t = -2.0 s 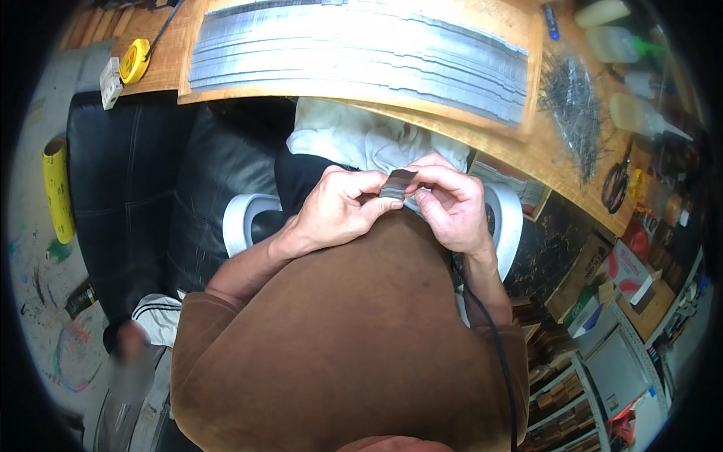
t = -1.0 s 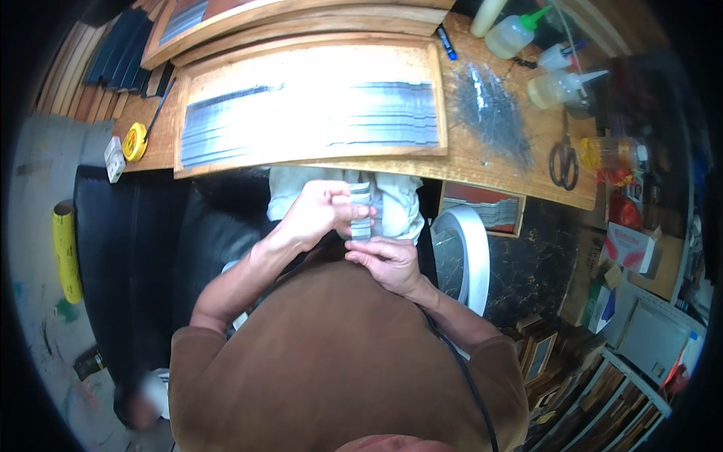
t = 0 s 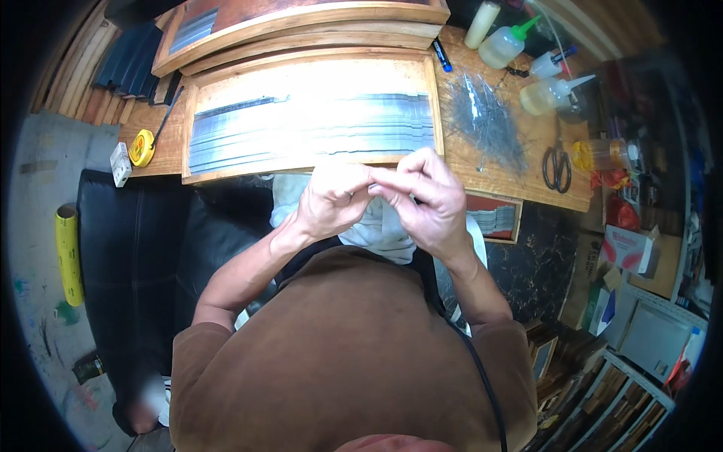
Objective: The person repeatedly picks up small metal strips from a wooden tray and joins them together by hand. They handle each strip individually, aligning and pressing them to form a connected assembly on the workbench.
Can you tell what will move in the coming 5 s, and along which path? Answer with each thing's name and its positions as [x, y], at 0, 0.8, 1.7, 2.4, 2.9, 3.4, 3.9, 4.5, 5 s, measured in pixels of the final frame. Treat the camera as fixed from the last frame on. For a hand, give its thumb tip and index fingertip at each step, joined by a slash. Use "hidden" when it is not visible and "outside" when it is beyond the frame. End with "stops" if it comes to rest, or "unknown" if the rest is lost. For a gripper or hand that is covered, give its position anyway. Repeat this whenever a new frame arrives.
stack of thin metal strips: [373, 184] [350, 217] hidden [379, 194] [370, 169] [370, 171] [366, 216] [336, 224] [331, 230]
white cloth: [352, 215] [352, 215] [360, 211] [320, 195] stops
left hand: [373, 187]/[393, 175] [359, 217]/[361, 220] [385, 225]/[393, 218] [375, 195]/[390, 184] [376, 179]/[393, 166] [378, 176]/[393, 163] [373, 205]/[379, 208] [344, 224]/[349, 221] [336, 232]/[344, 224]
right hand: [377, 196]/[374, 170] [388, 208]/[403, 198] [376, 211]/[375, 210] [380, 207]/[384, 177] [378, 175]/[371, 161] [378, 174]/[375, 163] [371, 188]/[364, 199] [338, 227]/[336, 216] [335, 234]/[329, 221]

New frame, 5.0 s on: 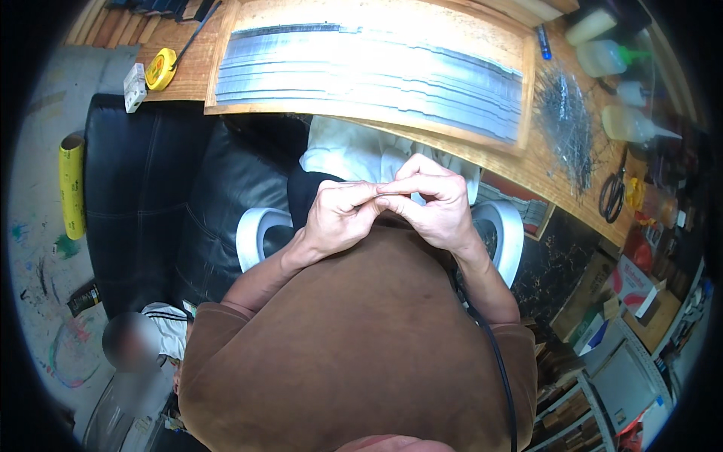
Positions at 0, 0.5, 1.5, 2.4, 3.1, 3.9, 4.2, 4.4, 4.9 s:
stack of thin metal strips: [378, 195] [378, 194] [375, 193] [377, 196] [375, 195] [377, 184] [402, 173] [430, 161] [443, 150]
left hand: [382, 198]/[394, 190] [381, 200]/[391, 190] [379, 197]/[388, 187] [383, 201]/[390, 189] [388, 203]/[390, 190] [387, 188]/[396, 177] [410, 178]/[422, 167] [438, 171]/[454, 159] [438, 150]/[469, 141]
right hand: [383, 201]/[380, 187] [378, 203]/[377, 186] [379, 201]/[383, 188] [380, 203]/[387, 194] [385, 199]/[386, 193] [475, 175]/[479, 170] [578, 152]/[578, 148] [483, 167]/[484, 165] [447, 155]/[447, 132]

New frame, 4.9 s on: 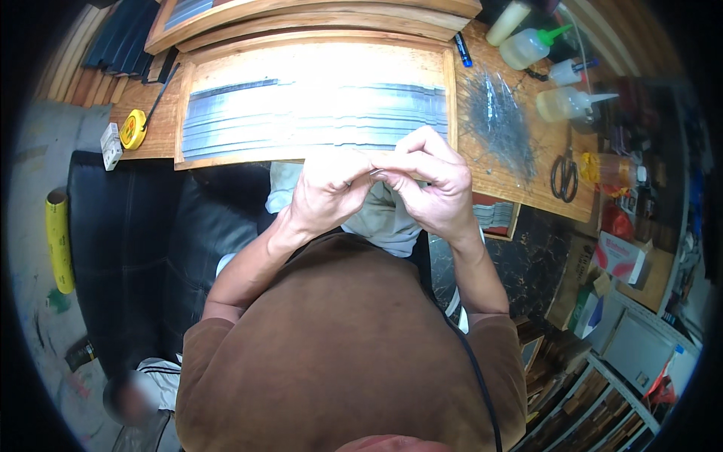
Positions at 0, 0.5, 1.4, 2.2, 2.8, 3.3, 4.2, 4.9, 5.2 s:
stack of thin metal strips: [376, 173] [371, 228] [343, 224] [340, 226] [340, 226] [340, 225] [340, 214] [379, 174] [378, 173]
left hand: [374, 174]/[398, 160] [380, 227]/[382, 225] [350, 231]/[359, 220] [350, 233]/[356, 223] [353, 233]/[359, 220] [353, 233]/[359, 220] [349, 217]/[356, 205] [373, 175]/[399, 165] [380, 176]/[402, 166]
right hand: [381, 176]/[374, 156] [373, 205]/[370, 199] [347, 230]/[344, 218] [342, 233]/[343, 220] [345, 232]/[346, 222] [345, 229]/[344, 220] [420, 193]/[421, 189] [382, 180]/[377, 163] [383, 176]/[378, 165]

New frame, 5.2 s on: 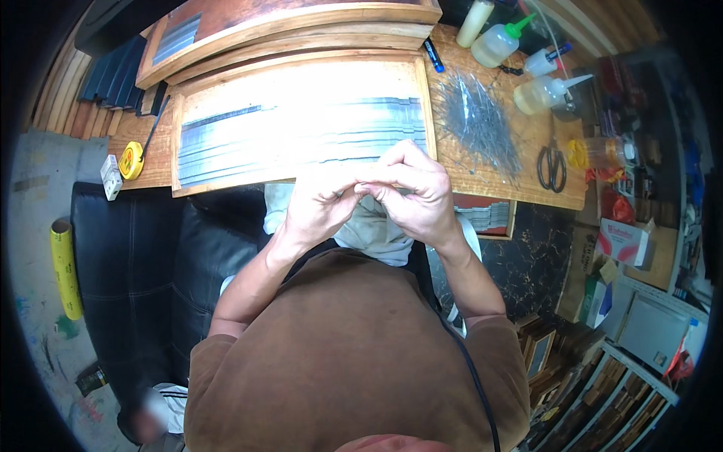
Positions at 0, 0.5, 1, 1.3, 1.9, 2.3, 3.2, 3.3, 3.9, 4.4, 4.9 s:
stack of thin metal strips: [360, 184] [364, 219] [355, 207] [329, 236] stops
left hand: [364, 187]/[383, 175] [371, 232]/[378, 229] [361, 217]/[365, 215] [340, 237]/[343, 236] [339, 244]/[342, 239] [337, 244]/[341, 241] [334, 244]/[339, 234] stops
right hand: [365, 186]/[358, 176] [358, 212]/[359, 206] [351, 201]/[349, 207] [333, 235]/[331, 226] [334, 243]/[328, 232] [332, 245]/[328, 233] [333, 243]/[330, 232] [335, 244]/[333, 233] stops

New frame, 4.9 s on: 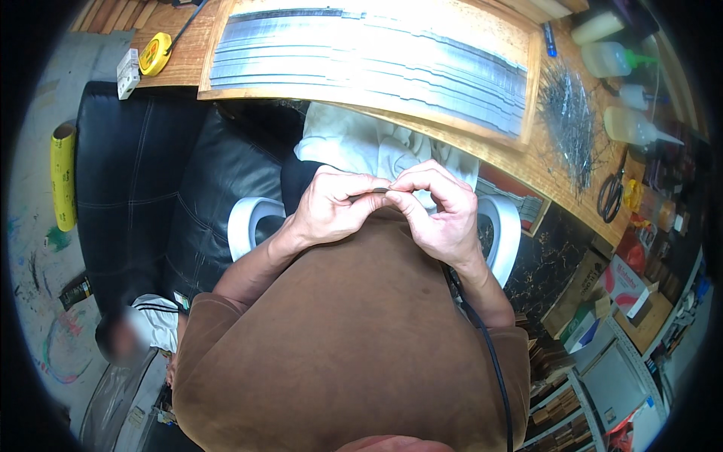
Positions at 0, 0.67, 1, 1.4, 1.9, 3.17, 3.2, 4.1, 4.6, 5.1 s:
stack of thin metal strips: [380, 190] [382, 189] [385, 171] [437, 152] [443, 151] [382, 189] stops
left hand: [387, 200]/[393, 185] [390, 197]/[397, 185] [394, 177]/[406, 170] [435, 160]/[460, 146] [439, 169]/[458, 160] [386, 193]/[397, 183] [387, 193]/[398, 183] [389, 196]/[398, 182] [393, 199]/[400, 185] [396, 199]/[399, 185]
right hand: [395, 195]/[397, 189] [399, 191]/[403, 186] [560, 149]/[563, 148] [451, 158]/[458, 150] [442, 155]/[446, 149] [386, 195]/[383, 180] [387, 195]/[383, 180] [397, 192]/[397, 178] [396, 193]/[402, 188] [398, 192]/[405, 189]

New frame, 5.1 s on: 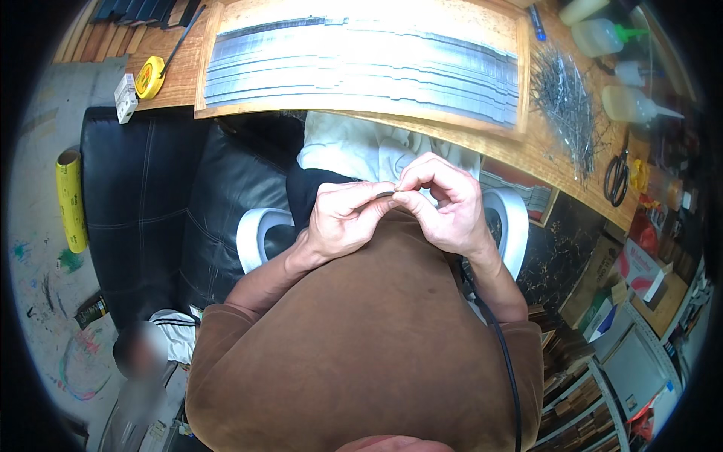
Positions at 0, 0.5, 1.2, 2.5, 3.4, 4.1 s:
stack of thin metal strips: [384, 194] [386, 192] [436, 146] [388, 191] [379, 187] [363, 185]
left hand: [398, 200]/[399, 186] [397, 199]/[401, 185] [441, 152]/[463, 135] [395, 196]/[400, 193] [380, 193]/[388, 182] [370, 192]/[374, 179]
right hand: [398, 193]/[404, 190] [401, 190]/[407, 185] [448, 157]/[454, 140] [389, 200]/[392, 186] [386, 193]/[390, 181] [372, 190]/[378, 184]

